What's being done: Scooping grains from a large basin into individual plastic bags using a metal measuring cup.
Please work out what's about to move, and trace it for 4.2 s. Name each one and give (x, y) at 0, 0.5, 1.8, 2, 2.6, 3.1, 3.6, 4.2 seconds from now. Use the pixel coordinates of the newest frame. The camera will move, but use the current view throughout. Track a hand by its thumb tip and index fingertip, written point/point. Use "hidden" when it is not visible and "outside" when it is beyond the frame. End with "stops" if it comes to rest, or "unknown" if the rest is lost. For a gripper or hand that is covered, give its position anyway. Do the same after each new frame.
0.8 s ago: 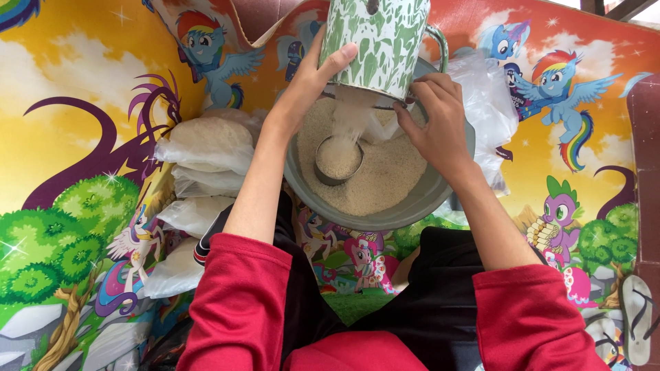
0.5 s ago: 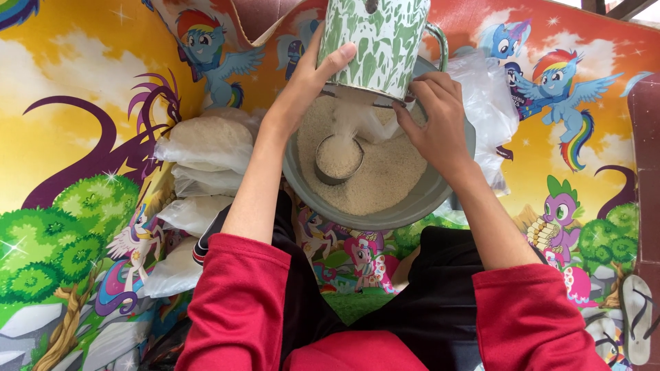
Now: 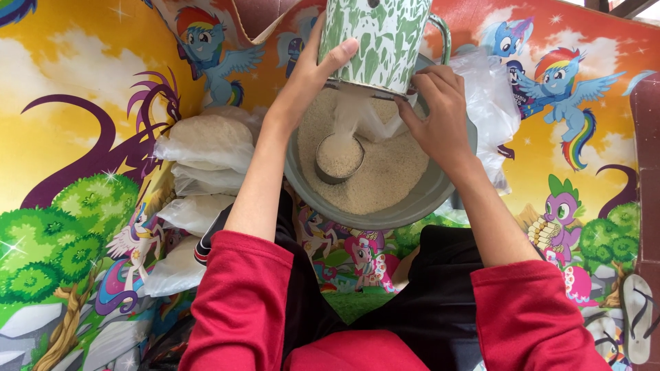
green and white marbled enamel mug: (373, 41) (387, 50) (365, 66) (376, 70) (406, 138) (399, 161) (392, 166) (403, 187)
left hand: (352, 53)/(335, 4) (366, 61)/(352, 11) (346, 91)/(328, 8) (355, 99)/(342, 17) (403, 139)/(378, 128) (379, 161)/(368, 150) (375, 156)/(365, 145) (367, 147)/(359, 135)
right hand: (398, 103)/(408, 87) (409, 110)/(421, 96) (393, 117)/(397, 99) (401, 119)/(407, 105) (416, 177)/(418, 163) (403, 190)/(403, 190) (385, 195)/(393, 183) (422, 184)/(433, 177)

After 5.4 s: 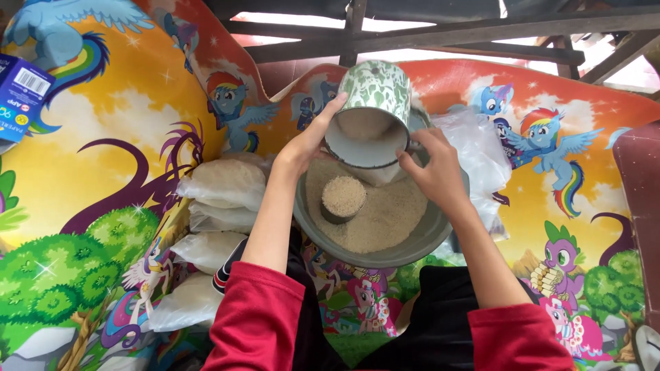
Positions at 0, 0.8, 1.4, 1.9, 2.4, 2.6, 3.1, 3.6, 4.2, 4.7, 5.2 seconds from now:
green and white marbled enamel mug: (371, 113) (362, 85) (361, 83) (361, 91) (364, 104) (367, 106) (374, 116) (399, 121) (460, 157) (508, 179) (492, 218)
left hand: (345, 92)/(336, 109) (347, 99)/(330, 68) (346, 102)/(329, 66) (352, 123)/(330, 77) (361, 140)/(333, 88) (362, 145)/(335, 85) (372, 157)/(343, 81) (394, 161)/(368, 84) (441, 137)/(431, 141) (495, 186)/(471, 179) (450, 216)/(446, 192)
right hand: (398, 151)/(405, 144) (389, 140)/(397, 125) (388, 138)/(396, 123) (389, 147)/(397, 132) (391, 157)/(398, 140) (390, 159)/(398, 142) (398, 164)/(401, 145) (417, 172)/(422, 149) (491, 172)/(494, 176) (533, 192)/(533, 207) (496, 236)/(491, 244)

